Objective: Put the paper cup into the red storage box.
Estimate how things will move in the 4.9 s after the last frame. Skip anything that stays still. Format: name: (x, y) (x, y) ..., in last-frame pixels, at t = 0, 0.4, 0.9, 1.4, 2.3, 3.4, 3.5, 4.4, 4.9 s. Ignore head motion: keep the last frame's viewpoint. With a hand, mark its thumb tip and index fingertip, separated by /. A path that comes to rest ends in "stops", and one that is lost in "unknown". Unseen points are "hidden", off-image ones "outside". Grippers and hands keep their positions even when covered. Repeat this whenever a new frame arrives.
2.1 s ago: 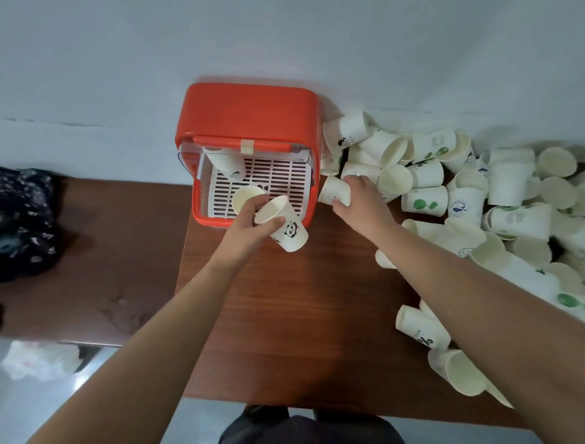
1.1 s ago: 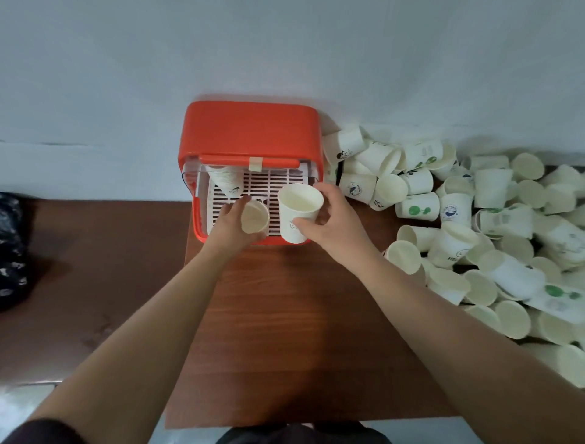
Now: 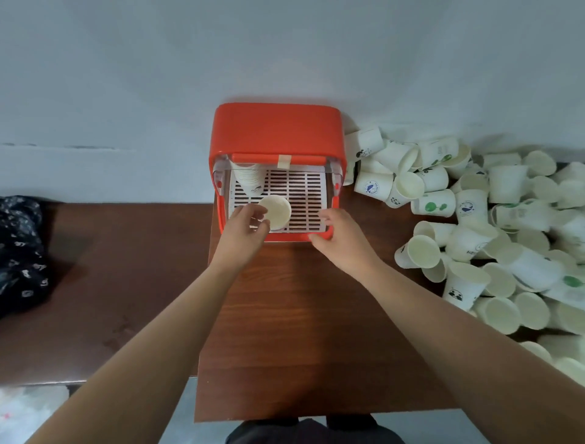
white paper cup with dark print: (418, 253) (418, 253) (427, 251) (382, 228) (273, 213) hidden hidden hidden hidden
white paper cup with panda print: (464, 286) (464, 286) (469, 293) (456, 247) (324, 202) (279, 212) stops
white paper cup with black lettering: (455, 321) (455, 321) (455, 321) (455, 321) (455, 321) (455, 321) (455, 321) (468, 329) (445, 331)
left hand: (265, 220)/(265, 210) (385, 257)/(382, 239) (433, 267)/(417, 230) (390, 236)/(369, 207) (284, 227)/(262, 196) (264, 229)/(262, 217) (278, 244)/(277, 235) (464, 347)/(460, 314) (444, 347)/(443, 311)
right hand: (311, 234)/(315, 212) (453, 265)/(463, 237) (471, 283)/(467, 278) (457, 250)/(464, 254) (321, 206)/(335, 174) (311, 236)/(319, 214) (348, 254)/(357, 232) (494, 390)/(521, 354) (488, 379)/(496, 365)

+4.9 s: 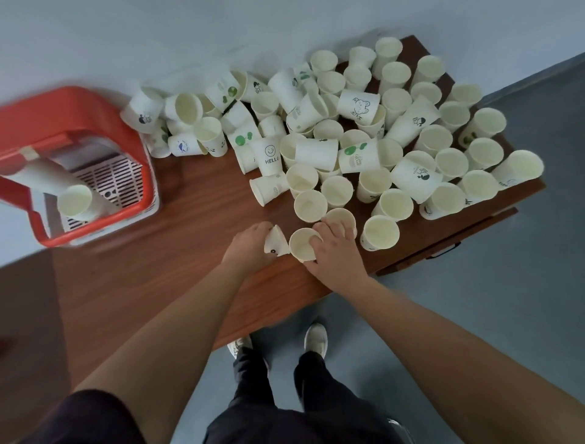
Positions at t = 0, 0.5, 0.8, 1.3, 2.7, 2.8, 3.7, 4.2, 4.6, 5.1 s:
white paper cup with black lettering: (276, 241) (215, 223) (97, 208) (17, 190) hidden hidden hidden hidden hidden hidden
white paper cup with green print: (304, 244) (273, 221) (174, 190) (83, 175) (74, 200) (74, 200) (74, 200) (74, 200) (74, 200) hidden
white paper cup with green leaf print: (269, 189) (269, 189) (269, 189) (269, 189) (269, 189) (269, 189) (272, 187) (257, 197) (213, 198) (13, 193)
white paper cup with green leaf print: (310, 206) (310, 206) (310, 206) (310, 206) (310, 206) (310, 206) (308, 205) (300, 213) (261, 189) (115, 163)
left hand: (275, 254)/(270, 224) (223, 231)/(200, 203) (106, 217)/(75, 184) (33, 201)/outside (43, 216)/(44, 208) (56, 223)/(58, 217) (267, 200)/(255, 178) (258, 206)/(241, 189) (208, 201)/(188, 185) (15, 192)/outside
right hand: (311, 263)/(317, 248) (271, 236)/(281, 190) (170, 204)/(175, 157) (76, 190)/(83, 149) (65, 215)/(79, 191) (103, 214)/(112, 189) (306, 230)/(326, 202) (304, 241)/(313, 202) (254, 203)/(271, 172) (103, 176)/(121, 139)

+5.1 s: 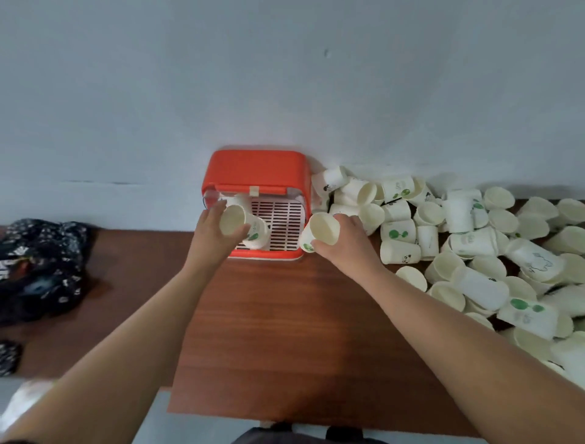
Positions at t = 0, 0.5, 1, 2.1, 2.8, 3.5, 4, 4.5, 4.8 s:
white paper cup with green leaf print: (239, 222) (251, 215) (250, 232) hidden hidden hidden hidden hidden hidden
white paper cup with green leaf print: (319, 232) (290, 213) (264, 213) (254, 230) (254, 230) (254, 230) hidden hidden hidden
white paper cup: (410, 279) (410, 279) (410, 279) (410, 279) (413, 284) (321, 255) (237, 219) (253, 228) hidden
white paper cup with yellow print: (446, 297) (446, 297) (446, 297) hidden (443, 295) (388, 265) (301, 224) (281, 215) (254, 219)
left hand: (247, 226)/(229, 204) (260, 217)/(247, 199) (250, 242)/(241, 216) (325, 271)/(325, 266) (416, 302)/(414, 267) (328, 268)/(314, 237) (250, 226)/(228, 204) (262, 239)/(250, 209) (231, 216)/(233, 212)
right hand: (312, 243)/(332, 216) (283, 221)/(301, 201) (260, 221)/(274, 198) (400, 280)/(414, 263) (439, 316)/(455, 298) (381, 277)/(398, 248) (294, 238)/(315, 201) (274, 227)/(294, 202) (247, 229)/(262, 202)

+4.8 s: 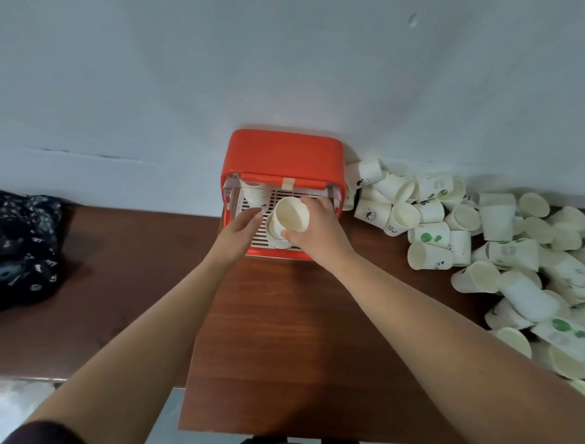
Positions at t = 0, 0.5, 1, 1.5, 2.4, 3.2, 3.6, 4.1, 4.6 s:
white paper cup with dark print: (512, 342) (512, 342) (512, 342) (512, 342) (503, 341) (296, 254) (271, 209) (281, 224) hidden
white paper cup with green leaf print: hidden hidden (529, 395) (529, 395) (525, 387) (408, 289) (340, 229) (309, 210) (278, 222)
left hand: (262, 213)/(259, 206) (271, 232)/(266, 211) (317, 281)/(312, 272) (515, 378)/(503, 351) (496, 358)/(494, 346) (318, 279)/(286, 238) (285, 227)/(267, 192) (289, 243)/(277, 205) (266, 224)/(263, 205)
right hand: (282, 230)/(298, 198) (277, 243)/(293, 208) (419, 313)/(439, 291) (573, 433)/outside (517, 405)/(531, 380) (401, 304)/(414, 265) (330, 238)/(351, 205) (303, 217)/(322, 191) (277, 237)/(286, 203)

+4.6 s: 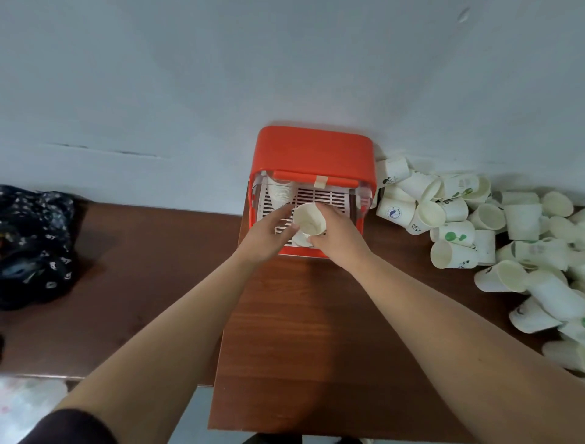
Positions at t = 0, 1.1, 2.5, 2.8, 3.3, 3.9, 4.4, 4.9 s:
white paper cup with panda print: (454, 255) (454, 255) (393, 276) (366, 249) (310, 216) (299, 220) hidden hidden
white paper cup with black cartoon print: (500, 276) (496, 274) (424, 285) (408, 253) (371, 221) (325, 205) (310, 219) (311, 213)
stack of white paper cups: (304, 234) (304, 234) (304, 234) (304, 234) (304, 234) (304, 234) (304, 234) (312, 219)
left hand: (300, 223)/(294, 203) (457, 258)/(447, 242) (405, 282)/(381, 256) (383, 256)/(350, 223) (330, 225)/(300, 195) (304, 241)/(293, 209) (304, 234)/(299, 212) (300, 225)/(297, 214)
right hand: (309, 236)/(316, 201) (497, 280)/(516, 258) (450, 302)/(447, 274) (430, 268)/(436, 235) (385, 234)/(401, 200) (324, 221)/(338, 183) (308, 236)/(314, 195) (309, 237)/(320, 210)

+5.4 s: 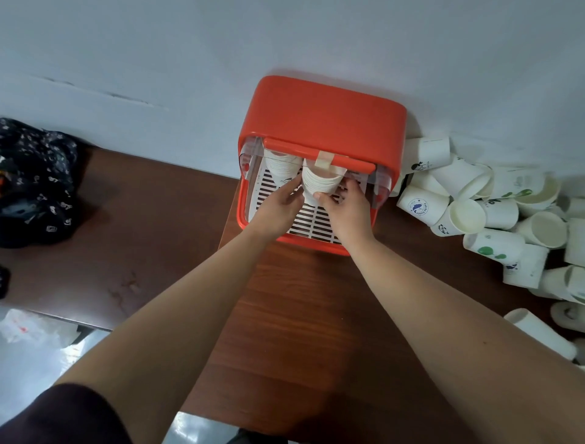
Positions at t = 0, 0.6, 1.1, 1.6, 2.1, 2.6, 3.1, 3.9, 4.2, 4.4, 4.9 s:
white paper cup with blue logo: (423, 204) (423, 204) (428, 209) (399, 213) (398, 234) (324, 209) (335, 215) hidden hidden hidden hidden
white paper cup with green leaf print: (495, 246) (495, 246) (498, 245) (469, 245) (454, 258) (416, 249) (411, 236) (346, 227) (341, 218) stops
white paper cup with black cartoon print: (426, 154) (426, 154) (426, 154) (426, 154) (426, 154) (426, 154) (426, 154) (426, 154) (426, 154) (426, 154) outside
left hand: (301, 196)/(302, 173) (302, 222)/(305, 214) (454, 231)/(458, 211) (408, 223)/(425, 197) (426, 256)/(429, 220) (356, 241)/(337, 200) (353, 241)/(339, 202) (320, 232)/(325, 214) (330, 245)/(334, 235) (363, 291)/(364, 287) (509, 432)/(498, 410)
right hand: (315, 193)/(333, 175) (351, 240)/(357, 220) (524, 267)/(549, 243) (505, 269)/(511, 245) (487, 286)/(494, 259) (444, 274)/(452, 240) (426, 253)/(451, 224) (348, 250)/(352, 207) (402, 260)/(416, 232) (497, 345)/(515, 326) outside

